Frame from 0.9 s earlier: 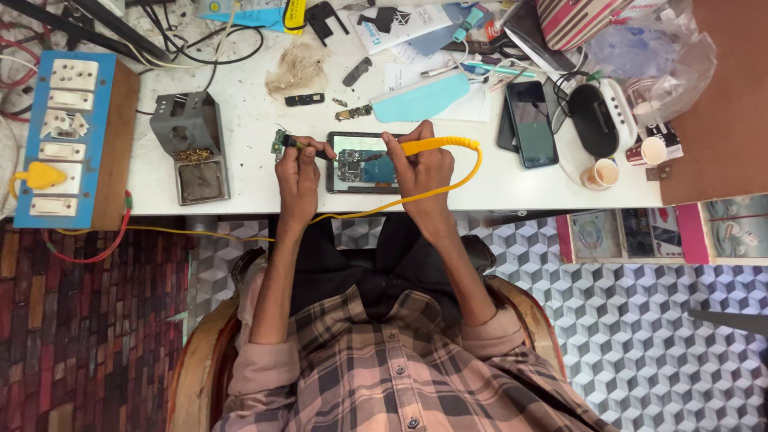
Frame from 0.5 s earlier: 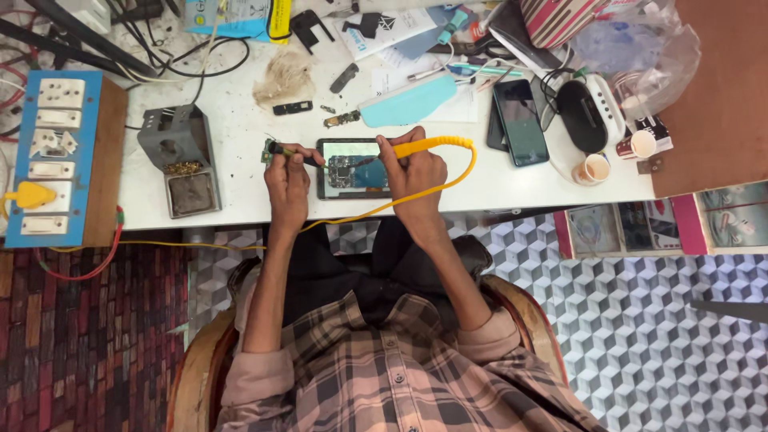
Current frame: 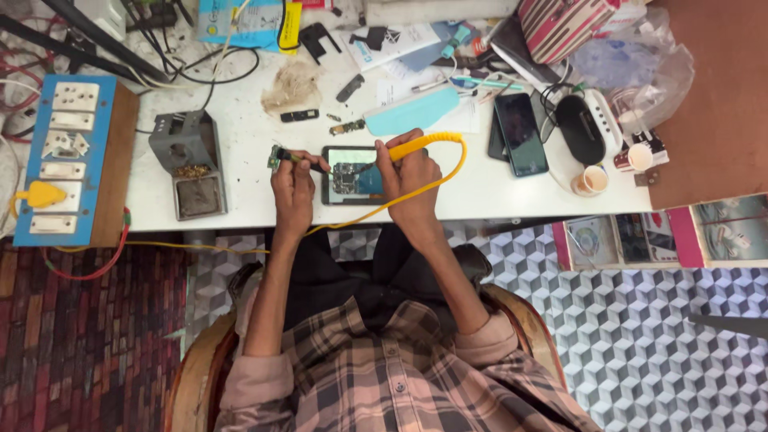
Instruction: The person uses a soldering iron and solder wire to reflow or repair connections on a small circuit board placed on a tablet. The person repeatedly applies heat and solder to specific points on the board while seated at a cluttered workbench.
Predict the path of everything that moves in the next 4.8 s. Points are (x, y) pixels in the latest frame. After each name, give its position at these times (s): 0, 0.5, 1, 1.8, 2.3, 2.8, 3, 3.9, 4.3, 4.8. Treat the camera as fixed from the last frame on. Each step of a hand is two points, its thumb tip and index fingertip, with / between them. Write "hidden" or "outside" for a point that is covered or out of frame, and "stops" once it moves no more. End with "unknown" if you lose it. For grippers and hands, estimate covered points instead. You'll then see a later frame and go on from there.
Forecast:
yellow soldering iron: (402, 150) (401, 150) (403, 150) (436, 170) (431, 168) (419, 170) stops
right hand: (379, 142)/(393, 147) (372, 147)/(395, 151) (381, 140)/(393, 148) (439, 162)/(436, 167) (435, 154)/(432, 164) (422, 158)/(422, 170) stops

